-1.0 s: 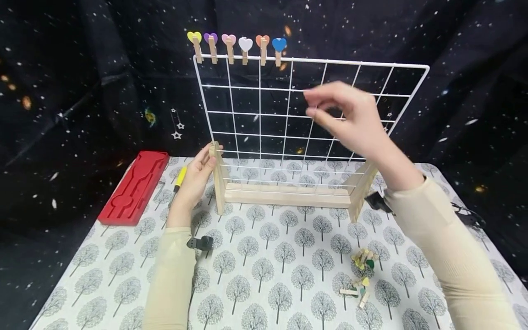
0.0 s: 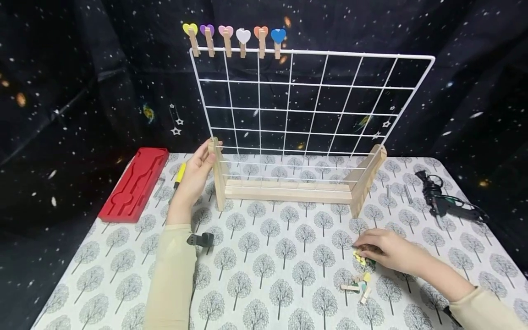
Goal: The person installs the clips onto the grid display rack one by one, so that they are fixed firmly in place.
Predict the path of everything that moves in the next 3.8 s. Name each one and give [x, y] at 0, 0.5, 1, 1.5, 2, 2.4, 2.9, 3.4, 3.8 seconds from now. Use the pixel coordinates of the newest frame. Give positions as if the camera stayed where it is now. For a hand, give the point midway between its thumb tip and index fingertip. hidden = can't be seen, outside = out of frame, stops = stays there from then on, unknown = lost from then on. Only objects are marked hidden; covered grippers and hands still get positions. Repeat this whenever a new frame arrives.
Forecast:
yellow heart clip: [359, 257] [352, 253] [352, 252] [353, 252] [345, 238] [315, 157] [304, 40] [294, 45] hidden
right hand: [351, 248] [345, 252] [347, 253] [350, 253] [339, 238] [311, 161] [296, 47] [292, 48] unknown

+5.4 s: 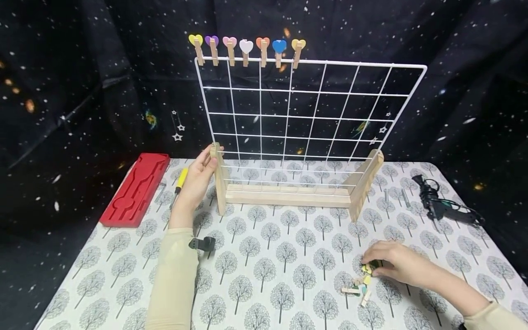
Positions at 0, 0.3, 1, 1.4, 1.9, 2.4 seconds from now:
yellow heart clip: [366, 269] [361, 267] [359, 250] [340, 186] [335, 55] [315, 50]
right hand: [360, 267] [354, 264] [351, 247] [336, 185] [330, 55] [311, 47]

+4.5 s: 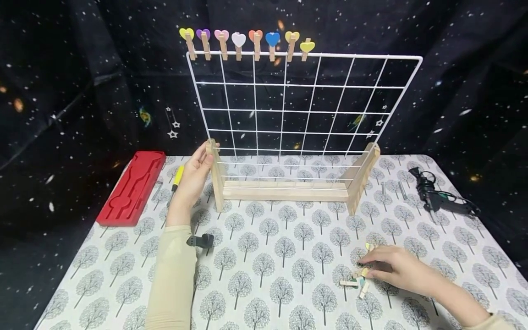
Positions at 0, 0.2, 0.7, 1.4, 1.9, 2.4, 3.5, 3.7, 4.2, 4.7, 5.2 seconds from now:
yellow heart clip: [364, 274] [363, 273] [362, 272] [367, 266] [360, 262] [353, 144] [330, 48] stops
right hand: [356, 265] [353, 268] [358, 268] [362, 264] [350, 257] [355, 145] [324, 45] [324, 45] [339, 95] [350, 210] [363, 244]

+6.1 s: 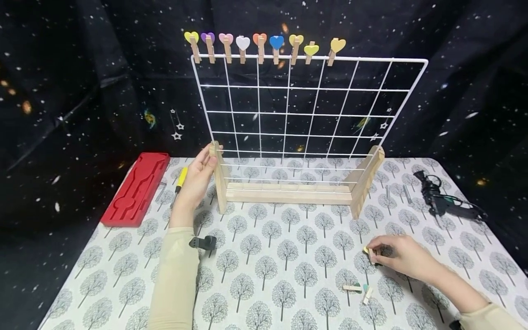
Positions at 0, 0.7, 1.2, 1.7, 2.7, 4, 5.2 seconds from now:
yellow heart clip: [368, 252] [367, 241] [358, 154] [361, 36] [347, 49] stops
dark green heart clip: [379, 260] [379, 260] [379, 260] [379, 260] [379, 260] [379, 260] [378, 247]
right hand: [363, 252] [360, 239] [354, 157] [359, 37] [345, 45] [379, 250] [370, 245]

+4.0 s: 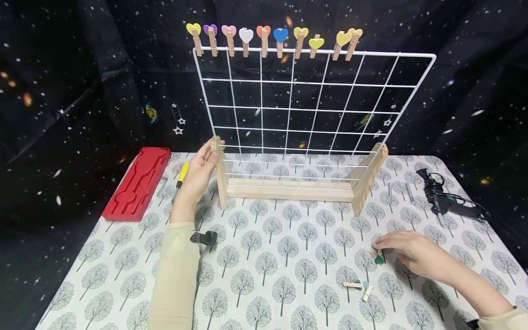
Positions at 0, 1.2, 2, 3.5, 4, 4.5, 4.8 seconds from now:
dark green heart clip: [380, 257] [380, 245] [375, 243] [374, 40] [370, 48] stops
right hand: [380, 248] [372, 243] [371, 240] [369, 32] [364, 41] [372, 39] [374, 88]

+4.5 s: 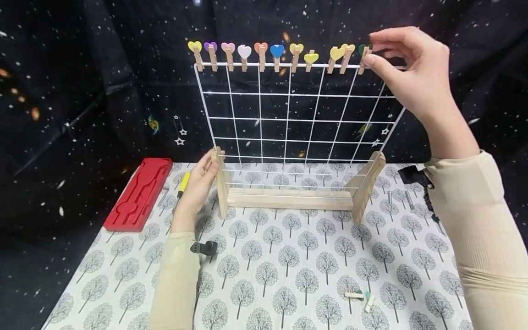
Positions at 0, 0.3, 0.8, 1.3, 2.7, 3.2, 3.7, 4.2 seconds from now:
green heart clip: [355, 294] [355, 294] [355, 294] [356, 293] [363, 278] [351, 282] [358, 280] [357, 261]
right hand: [365, 53] [368, 98] [336, 228] [353, 297] [356, 276] [345, 281] [349, 277] [350, 257]

